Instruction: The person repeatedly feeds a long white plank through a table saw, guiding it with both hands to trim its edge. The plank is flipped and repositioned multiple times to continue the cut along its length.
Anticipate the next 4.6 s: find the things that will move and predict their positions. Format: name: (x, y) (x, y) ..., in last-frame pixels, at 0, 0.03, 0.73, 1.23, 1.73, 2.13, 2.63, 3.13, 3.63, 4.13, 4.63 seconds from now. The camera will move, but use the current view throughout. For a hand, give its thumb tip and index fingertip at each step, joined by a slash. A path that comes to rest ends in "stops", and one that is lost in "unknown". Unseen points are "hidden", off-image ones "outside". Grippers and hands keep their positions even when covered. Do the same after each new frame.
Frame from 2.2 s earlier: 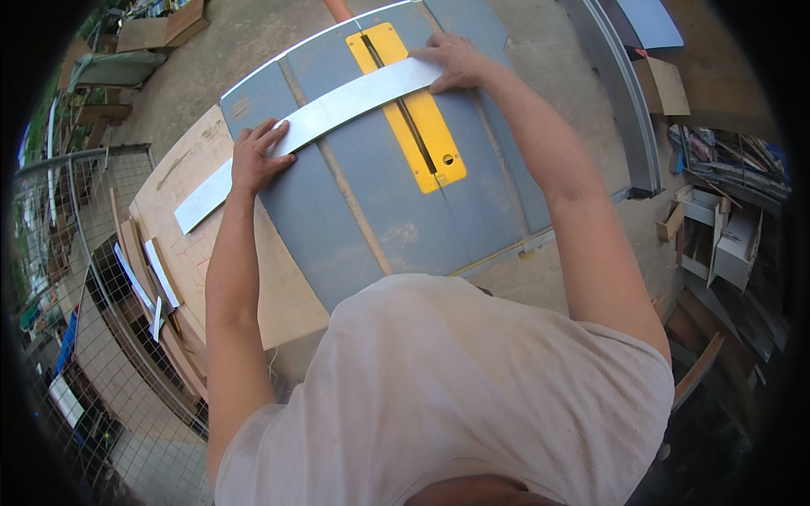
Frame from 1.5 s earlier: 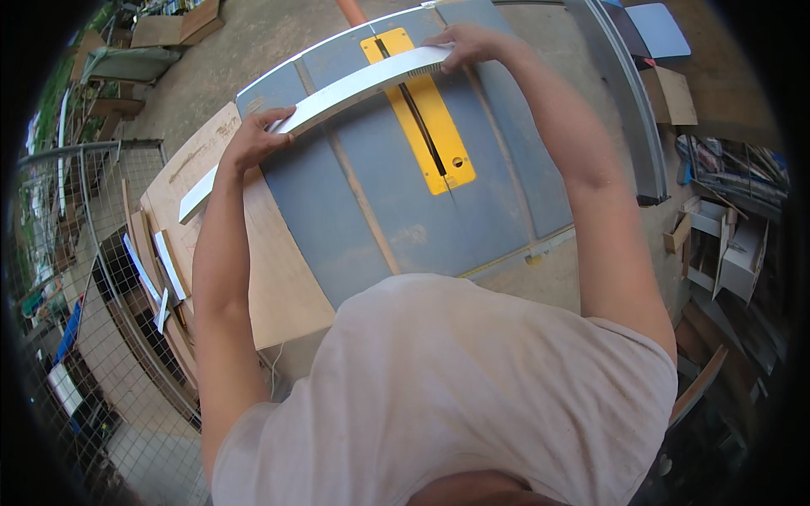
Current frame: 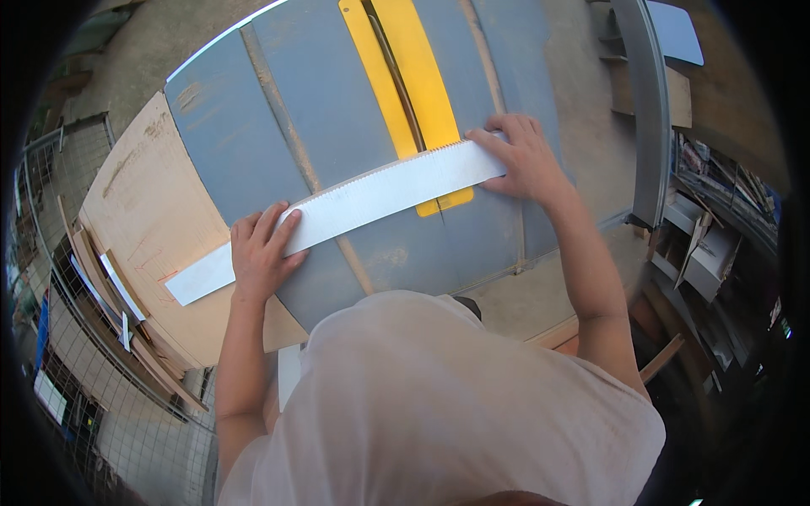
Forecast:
long white plank: (361, 202) (361, 203) (360, 205) (359, 204) (359, 201) (358, 201) (349, 187) (342, 174) (337, 162) (336, 148) (334, 141)
left hand: (299, 252)/(295, 211) (299, 253)/(295, 212) (295, 259)/(292, 219) (299, 256)/(290, 219) (295, 255)/(292, 217) (294, 253)/(293, 215) (291, 238)/(290, 202) (286, 226)/(284, 187) (281, 215)/(280, 176) (278, 208)/(276, 167) unknown
right hand: (487, 176)/(473, 134) (487, 177)/(473, 135) (485, 183)/(469, 140) (484, 181)/(469, 139) (484, 178)/(469, 138) (484, 176)/(468, 137) (479, 161)/(463, 121) (477, 153)/(459, 107) (475, 142)/(454, 95) unknown

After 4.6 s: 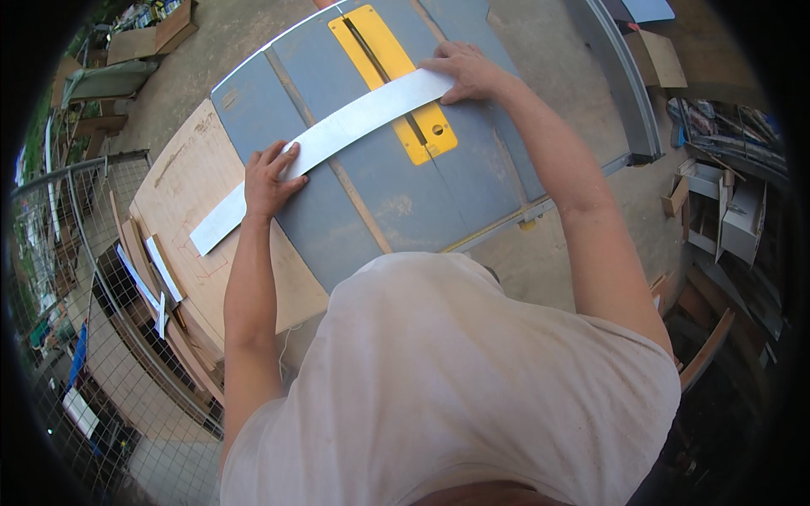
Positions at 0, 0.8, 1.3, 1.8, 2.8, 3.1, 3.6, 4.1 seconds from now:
long white plank: (343, 128) (335, 112) (327, 93) (315, 71) (363, 167) (366, 173) stops
right hand: (449, 98)/(422, 65) (439, 81)/(412, 50) (427, 63)/(400, 33) (415, 39)/(387, 12) (476, 129)/(452, 98) (476, 135)/(454, 103) (482, 143)/(455, 109) (476, 140)/(450, 107)

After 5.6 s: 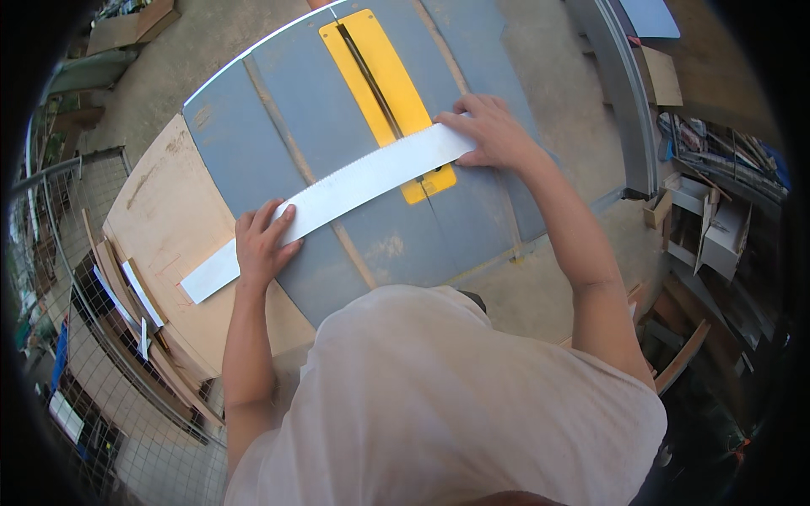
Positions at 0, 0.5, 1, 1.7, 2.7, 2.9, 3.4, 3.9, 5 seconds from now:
long white plank: (351, 187) (345, 179) (340, 171) (335, 159) (329, 142) (326, 138) (321, 127) (313, 109) (346, 184)
left hand: (294, 242)/(291, 208) (292, 232)/(289, 197) (290, 227)/(286, 190) (284, 214)/(281, 178) (274, 200)/(271, 163) (272, 197)/(270, 159) (270, 187)/(267, 149) (263, 169)/(258, 131) (303, 241)/(303, 201)
right hand: (464, 155)/(442, 120) (461, 148)/(436, 111) (459, 140)/(435, 103) (454, 131)/(430, 94) (446, 115)/(420, 76) (444, 108)/(418, 72) (440, 98)/(415, 61) (429, 79)/(405, 43) (495, 147)/(468, 116)

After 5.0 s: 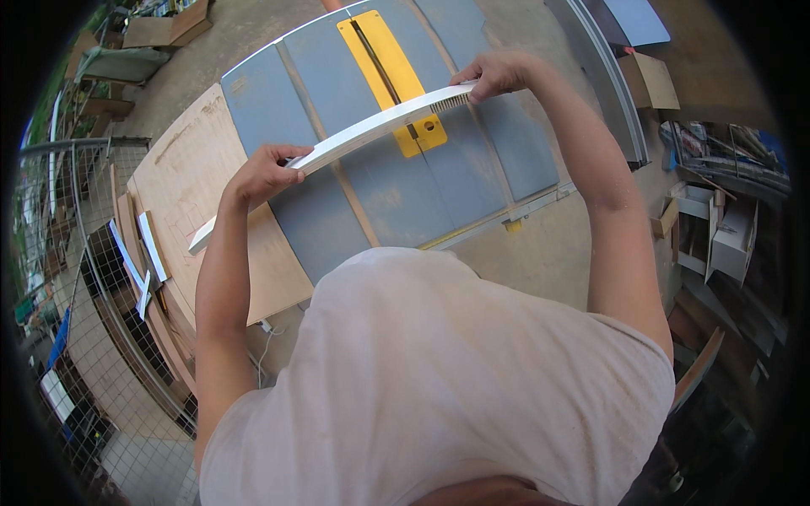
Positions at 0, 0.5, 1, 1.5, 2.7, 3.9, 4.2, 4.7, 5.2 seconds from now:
long white plank: (351, 137) (362, 164) (366, 171) (366, 165) (359, 155) (356, 128) (353, 125) (350, 122) (349, 117)
left hand: (309, 181)/(313, 156) (322, 207)/(320, 170) (319, 222)/(317, 181) (313, 214)/(309, 179) (306, 206)/(303, 170) (297, 183)/(297, 148) (297, 180)/(296, 144) unknown
right hand: (478, 106)/(456, 89) (466, 141)/(445, 106) (465, 147)/(440, 113) (462, 144)/(435, 112) (453, 133)/(431, 103) (436, 120)/(416, 83) (435, 118)/(414, 81) (433, 112)/(413, 77) (432, 109)/(412, 72)

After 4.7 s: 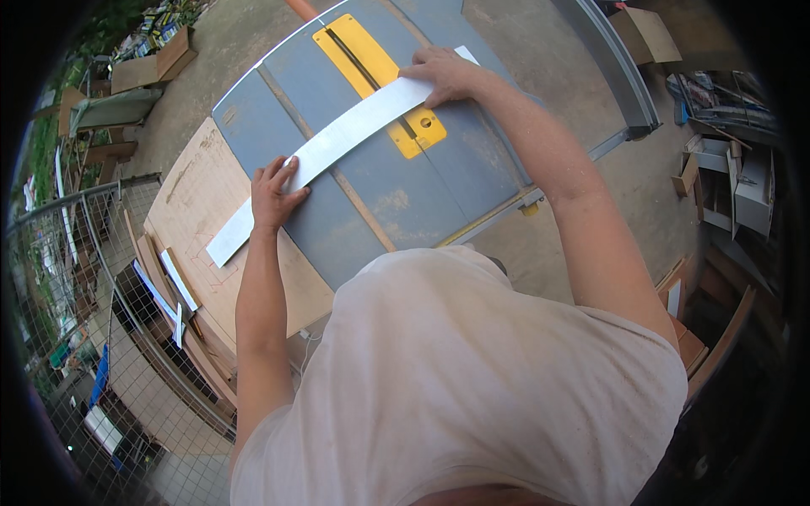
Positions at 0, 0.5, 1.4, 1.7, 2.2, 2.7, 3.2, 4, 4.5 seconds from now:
long white plank: (348, 130) (346, 126) (340, 120) (334, 122) (332, 118) (328, 107) (318, 95) (327, 105) (368, 153)
right hand: (429, 106)/(402, 73) (427, 103)/(399, 69) (422, 93)/(393, 63) (423, 89)/(395, 61) (421, 84)/(392, 56) (412, 76)/(385, 49) (402, 62)/(373, 36) (425, 48)/(407, 43) (473, 110)/(442, 85)

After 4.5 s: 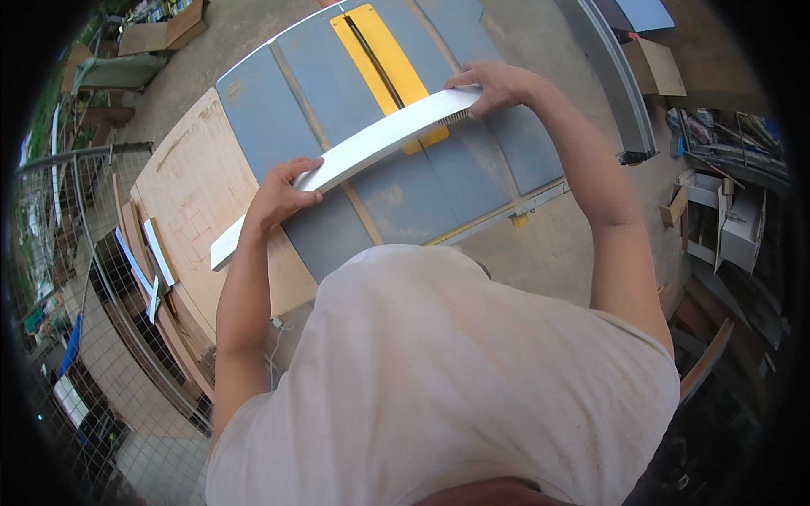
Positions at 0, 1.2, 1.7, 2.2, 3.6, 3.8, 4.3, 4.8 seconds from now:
long white plank: (368, 144) (371, 162) (367, 156) (366, 154) (354, 128) (353, 125) (350, 121) (348, 114)
left hand: (319, 199)/(320, 161) (314, 217)/(311, 181) (310, 213)/(309, 175) (308, 212)/(307, 173) (302, 183)/(302, 150) (301, 181)/(300, 148) (297, 177)/(296, 142) (296, 171)/(294, 137)
right hand: (478, 115)/(450, 87) (469, 139)/(440, 105) (463, 132)/(435, 100) (460, 131)/(434, 99) (444, 110)/(421, 76) (442, 108)/(419, 74) (439, 104)/(416, 69) (436, 99)/(412, 63)

